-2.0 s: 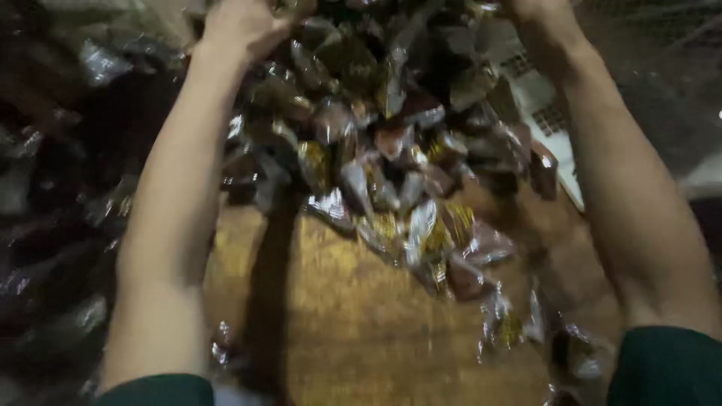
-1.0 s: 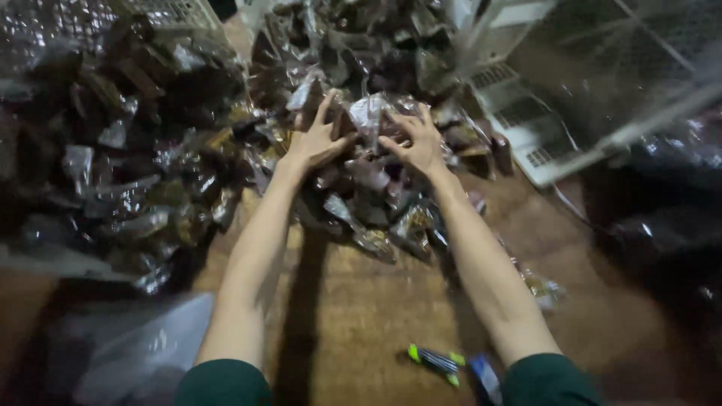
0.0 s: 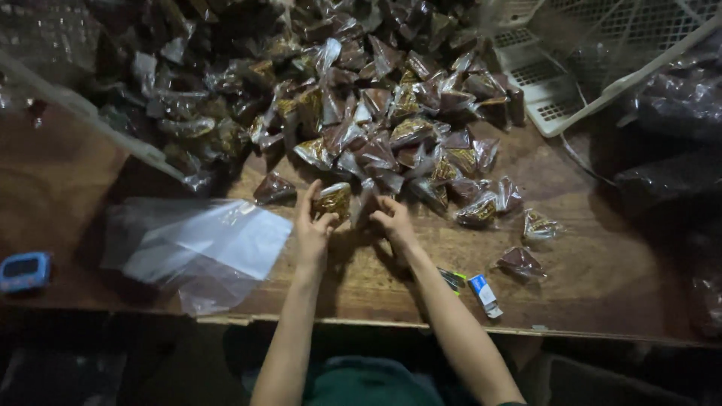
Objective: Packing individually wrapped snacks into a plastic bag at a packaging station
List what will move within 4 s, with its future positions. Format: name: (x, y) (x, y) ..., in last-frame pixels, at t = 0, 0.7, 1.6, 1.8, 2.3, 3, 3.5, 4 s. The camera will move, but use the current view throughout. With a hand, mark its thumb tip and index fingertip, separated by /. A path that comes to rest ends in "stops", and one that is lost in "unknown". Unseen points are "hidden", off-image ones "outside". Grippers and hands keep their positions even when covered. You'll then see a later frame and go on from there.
long clear plastic bag: hidden (215, 240) (203, 242) (215, 239) (282, 214) (288, 217) (284, 219) (301, 230)
wrapped triangular snack with gold label: (332, 201) hidden hidden hidden hidden (327, 237) (313, 238) (303, 237)
wrapped triangular brown snack: (365, 203) (366, 225) hidden hidden (355, 281) (333, 246) (326, 246) hidden
left hand: (339, 212)/(318, 179) (308, 247)/(299, 228) (271, 239)/(259, 240) (313, 224)/(306, 225) (321, 267)/(328, 249) (321, 268)/(317, 276) (319, 257)/(312, 256) (376, 187)/(379, 156)
right hand: (372, 215)/(369, 201) (348, 236)/(353, 209) (373, 276)/(348, 254) (364, 271)/(355, 258) (350, 278)/(342, 264) (335, 244)/(334, 238) (319, 251)/(327, 248) (382, 265)/(378, 261)

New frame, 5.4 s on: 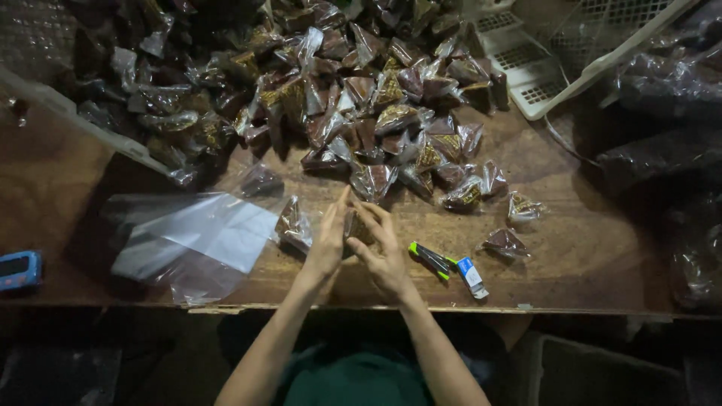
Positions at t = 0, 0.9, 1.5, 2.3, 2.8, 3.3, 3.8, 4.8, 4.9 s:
long clear plastic bag: (288, 217) (300, 218) (305, 195) stops
wrapped triangular snack with gold label: (360, 228) (316, 222) (324, 216) hidden hidden hidden hidden hidden hidden
wrapped triangular snack with gold label: (373, 180) (373, 180) (373, 180) (373, 180) (373, 180) (406, 210) (375, 215) (405, 257) (404, 258)
wrapped triangular brown snack: hidden hidden hidden hidden (373, 197) (367, 206) (363, 217) (402, 264) (401, 266)
left hand: (343, 208)/(352, 188) (335, 253)/(298, 194) (314, 225)/(328, 193) (380, 212)/(395, 178) (373, 206)/(376, 183) (359, 201)/(366, 200) (351, 214)/(365, 198) (313, 260)/(301, 212) (319, 251)/(307, 219)
right hand: (348, 241)/(357, 205) (327, 243)/(325, 211) (333, 249)/(347, 258) (398, 236)/(401, 226) (418, 229)/(424, 216) (399, 212)/(417, 192) (369, 233)/(374, 200) (403, 269)/(396, 252) (398, 273)/(393, 253)

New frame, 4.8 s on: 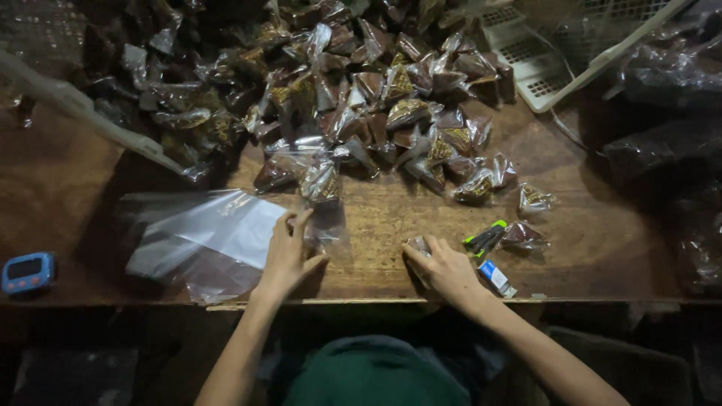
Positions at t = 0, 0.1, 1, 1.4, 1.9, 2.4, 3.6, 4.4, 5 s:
long clear plastic bag: (318, 192) (320, 193) (315, 192) (315, 192) (319, 191) (319, 193) (322, 192) (339, 193) (339, 193)
wrapped triangular snack with gold label: (419, 253) (417, 254) (347, 252) (361, 276) (370, 286) (345, 242) (337, 217) hidden hidden
wrapped triangular brown snack: (414, 259) (413, 262) hidden hidden (359, 289) (339, 246) (333, 222) hidden hidden
left hand: (325, 258)/(314, 210) (331, 248)/(319, 217) (328, 245)/(331, 220) (329, 242)/(332, 226) (340, 252)/(337, 230) (335, 248)/(330, 237) (360, 265)/(353, 268) (370, 176)/(372, 157) (413, 228)/(417, 201)
right hand: (415, 265)/(408, 248) (411, 269)/(405, 249) (345, 267)/(336, 241) (353, 285)/(340, 263) (365, 295)/(347, 274) (348, 245)/(347, 230) (345, 233)/(349, 232) (412, 225)/(409, 218) (404, 238)/(412, 226)

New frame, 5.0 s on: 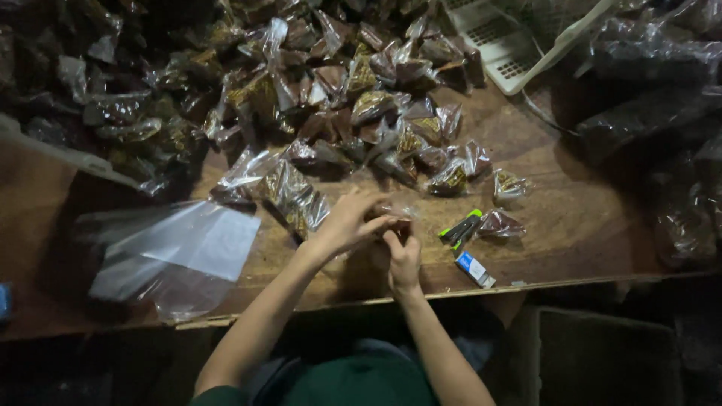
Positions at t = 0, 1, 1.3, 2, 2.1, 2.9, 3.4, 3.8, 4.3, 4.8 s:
green and black stapler: (461, 228) (461, 228) (461, 228) (461, 228) (461, 228) (461, 228) (461, 228) (461, 228) (461, 228) (434, 209)
wrapped triangular snack with gold label: (395, 223) (386, 239) (387, 245) (383, 247) (384, 252) (373, 257) (377, 261) (373, 261) (382, 273) (385, 270)
left hand: (390, 224)/(393, 196) (376, 238)/(383, 221) (374, 233)/(377, 227) (386, 240)/(381, 242) (385, 246)/(378, 250) (372, 253)/(368, 252) (378, 262)/(375, 255) (373, 262)/(371, 256) (391, 270)/(386, 263) (395, 266)/(390, 261)
right hand: (385, 234)/(392, 221) (415, 238)/(423, 228) (413, 256)/(414, 234) (386, 251)/(399, 226) (383, 260)/(385, 239) (371, 270)/(375, 254) (378, 264)/(381, 257) (389, 256)/(387, 252) (466, 250)/(477, 220) (425, 228)/(428, 204)

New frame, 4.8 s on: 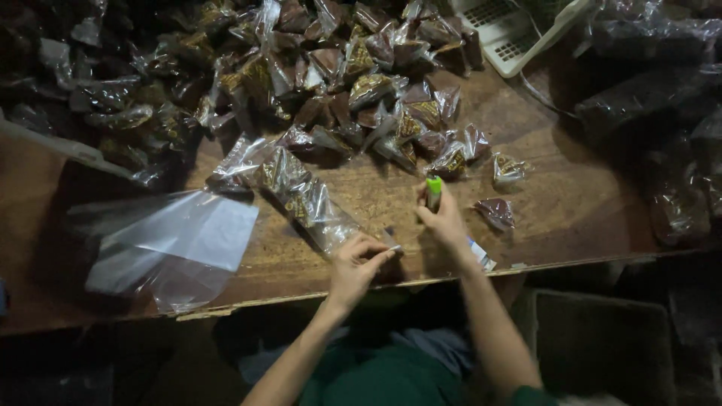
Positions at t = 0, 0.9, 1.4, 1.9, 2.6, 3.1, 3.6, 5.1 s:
green and black stapler: (433, 194) (423, 224) (429, 220) (462, 207) stops
wrapped triangular snack with gold label: (386, 257) (391, 248) (393, 245) (391, 225) (412, 212) (396, 218) (358, 242) (309, 214)
wrapped triangular brown snack: hidden hidden hidden hidden (379, 185) (377, 220) (352, 248) (305, 217)
left hand: (395, 253)/(390, 247) (397, 238)/(394, 234) (399, 236)/(396, 232) (388, 210)/(387, 209) (376, 181)/(381, 168) (373, 217)/(370, 185) (343, 233)/(341, 202) (304, 261)/(309, 237)
right hand: (424, 214)/(427, 189) (417, 202)/(402, 223) (422, 193)/(416, 216) (410, 235)/(425, 201) (409, 221)/(418, 201) (389, 231)/(395, 197) (351, 254)/(361, 201) (318, 233)/(309, 199)

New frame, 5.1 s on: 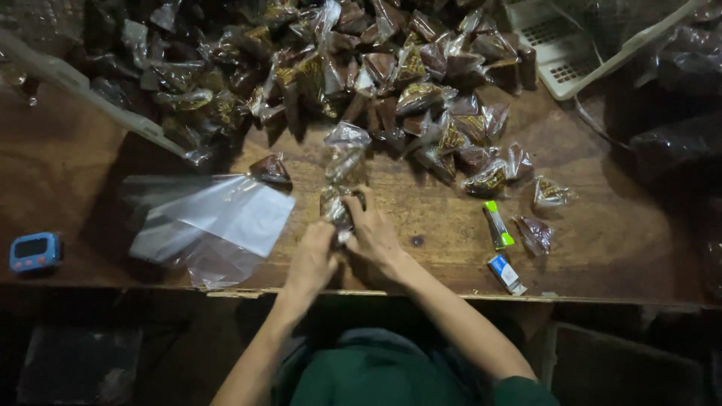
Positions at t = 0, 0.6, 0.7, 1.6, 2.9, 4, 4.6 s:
long clear plastic bag: (344, 186) (325, 184) (323, 172) (321, 167) (321, 167) (322, 172) (321, 174)
wrapped triangular brown snack: hidden hidden hidden (402, 204) (409, 204) (414, 244) (372, 225)
left hand: (331, 258)/(338, 234) (336, 244)/(339, 211) (327, 242)/(332, 201) (407, 209)/(412, 189) (392, 202)/(402, 176) (360, 238)/(364, 227) (353, 248)/(346, 248)
right hand: (348, 232)/(344, 198) (358, 233)/(354, 212) (363, 246)/(353, 217) (423, 237)/(432, 214) (402, 226)/(419, 182) (408, 260)/(399, 234) (367, 228)/(370, 214)

